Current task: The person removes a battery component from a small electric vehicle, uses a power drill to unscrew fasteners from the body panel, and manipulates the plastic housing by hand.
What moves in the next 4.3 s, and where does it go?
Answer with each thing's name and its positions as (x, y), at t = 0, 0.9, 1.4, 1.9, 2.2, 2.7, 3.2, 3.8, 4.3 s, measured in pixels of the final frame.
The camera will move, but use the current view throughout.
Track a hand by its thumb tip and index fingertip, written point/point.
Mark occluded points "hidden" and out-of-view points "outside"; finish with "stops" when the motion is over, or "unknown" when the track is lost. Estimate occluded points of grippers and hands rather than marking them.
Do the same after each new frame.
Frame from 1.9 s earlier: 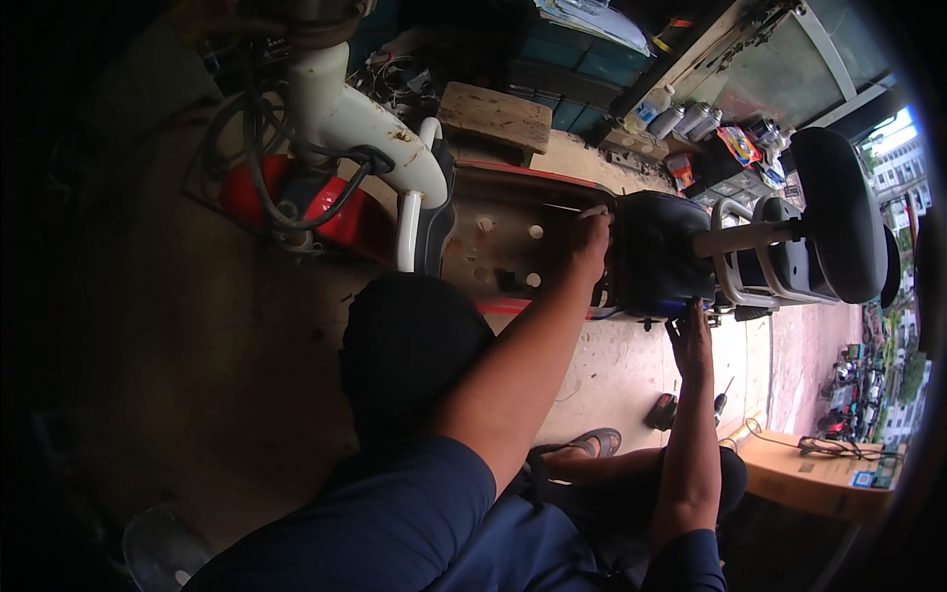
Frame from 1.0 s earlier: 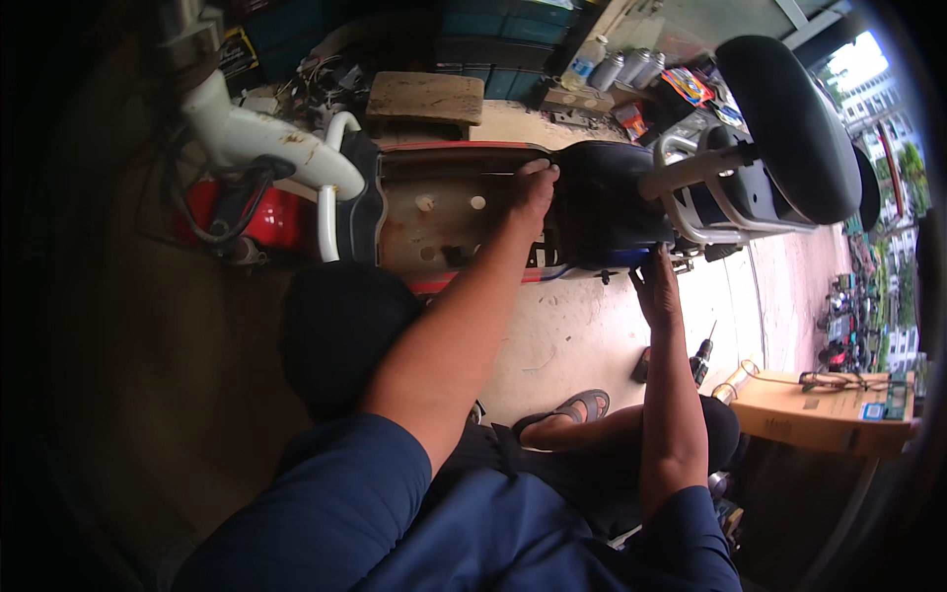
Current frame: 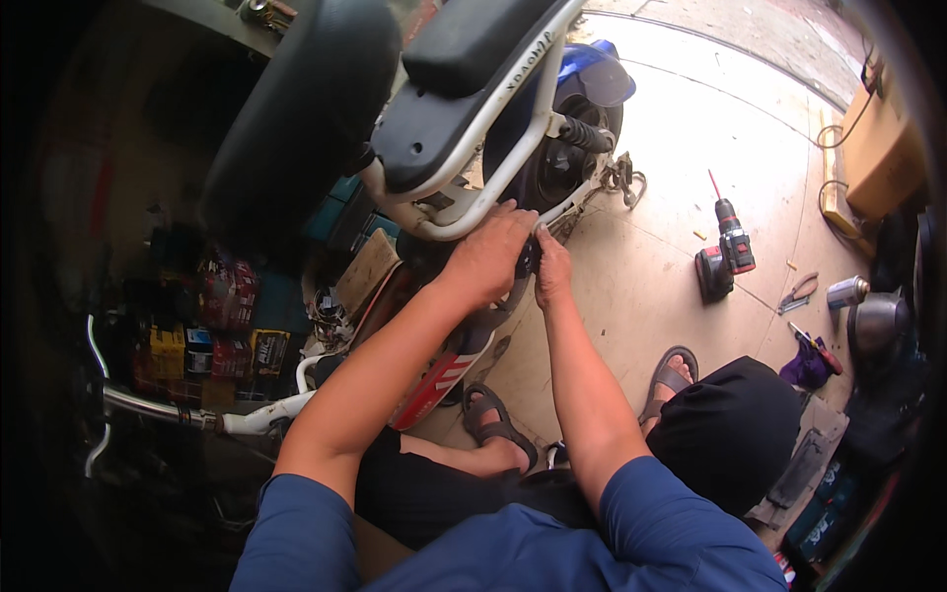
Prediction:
left hand: (514, 244)/(530, 212) (528, 186)/(506, 212) (526, 184)/(502, 202) (532, 182)/(510, 199) (541, 182)/(522, 196) (473, 310)/(463, 282) (486, 336)/(466, 318) (490, 325)/(469, 314) (493, 329)/(472, 320)
right hand: (542, 224)/(527, 227) (546, 225)/(528, 239) (545, 225)/(532, 238) (542, 220)/(528, 234) (549, 215)/(534, 231) (529, 217)/(527, 234) (529, 217)/(537, 218) (515, 236)/(533, 222) (518, 242)/(529, 231)

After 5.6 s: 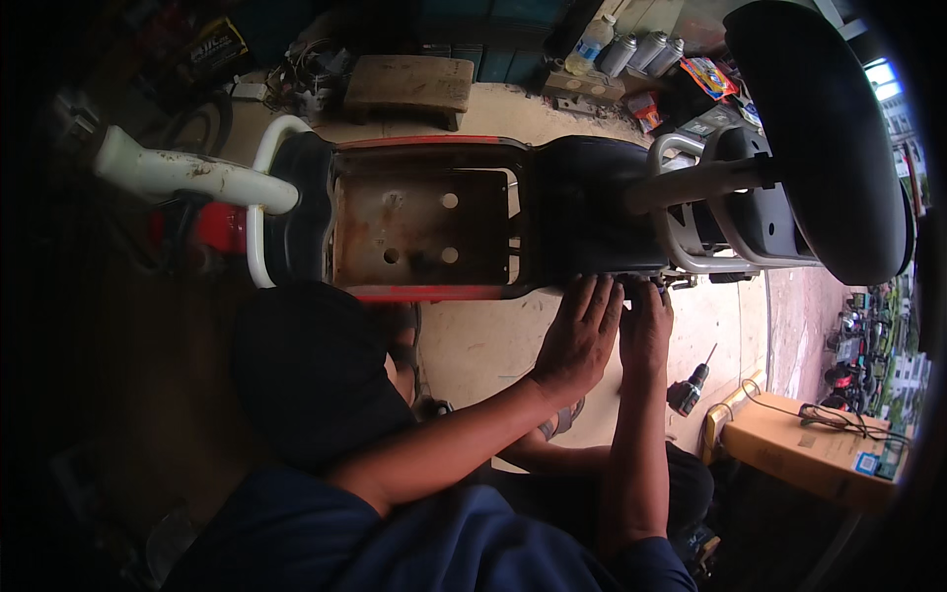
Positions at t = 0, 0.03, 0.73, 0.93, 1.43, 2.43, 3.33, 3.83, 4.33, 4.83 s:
blue oval plastic side panel: (577, 284) (575, 285) (568, 284) (570, 286) (587, 291) (595, 292) (597, 282) stops
left hand: (607, 329)/(615, 287) (609, 330)/(616, 287) (617, 303)/(617, 292) (617, 318)/(622, 296) (520, 311)/(517, 279) (531, 287)/(523, 287) (532, 277)/(524, 266) (531, 282)/(524, 271) (526, 293)/(522, 282) (536, 276)/(523, 274)
right hand: (644, 284)/(639, 276) (642, 284)/(639, 276) (644, 282)/(644, 263) (644, 280)/(649, 259) (641, 283)/(646, 264) (639, 282)/(651, 263) (663, 271)/(661, 252) (659, 264)/(662, 250) (623, 268)/(638, 256) (616, 272)/(637, 260)

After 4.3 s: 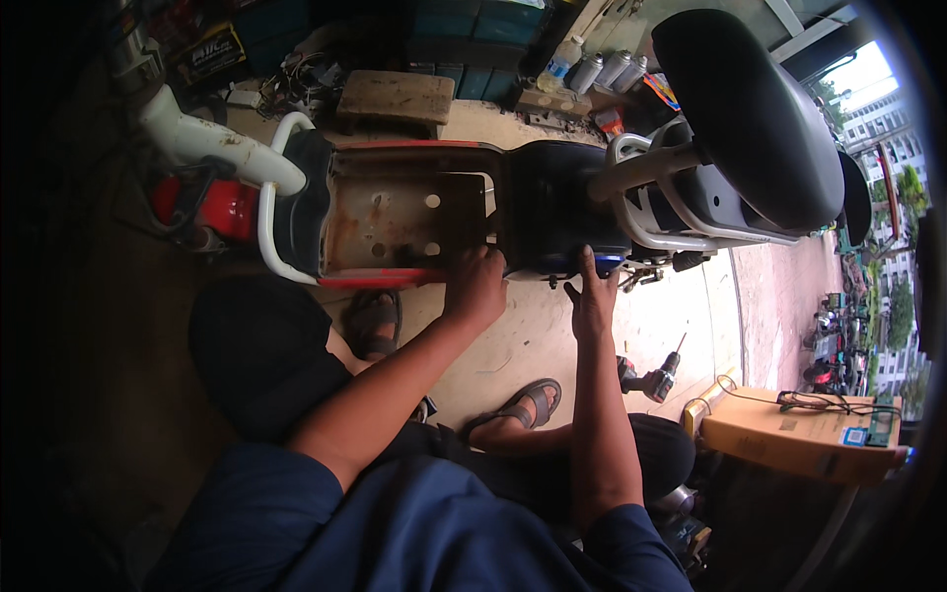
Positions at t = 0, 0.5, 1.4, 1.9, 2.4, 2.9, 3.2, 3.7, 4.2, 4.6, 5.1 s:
yellow and black screwdriver: hidden hidden hidden hidden hidden hidden (628, 461) (628, 461) (614, 459) (643, 482) (716, 414)
left hand: (502, 280)/(498, 269) (511, 264)/(499, 263) (513, 236)/(504, 240) (519, 230)/(499, 234) (495, 259)/(492, 249) (501, 258)/(489, 250) (485, 231)/(471, 218) (469, 215)/(462, 208) (490, 241)/(478, 236) (495, 250)/(487, 247) (512, 255)/(499, 248)
right hand: (589, 251)/(603, 246) (583, 256)/(602, 249) (577, 251)/(600, 249) (575, 248)/(601, 248) (582, 253)/(602, 260) (648, 372)/(633, 359) (764, 531)/(771, 509) (600, 488)/(608, 489) (611, 478)/(618, 476) (633, 480)/(640, 482) (692, 451)/(716, 425)

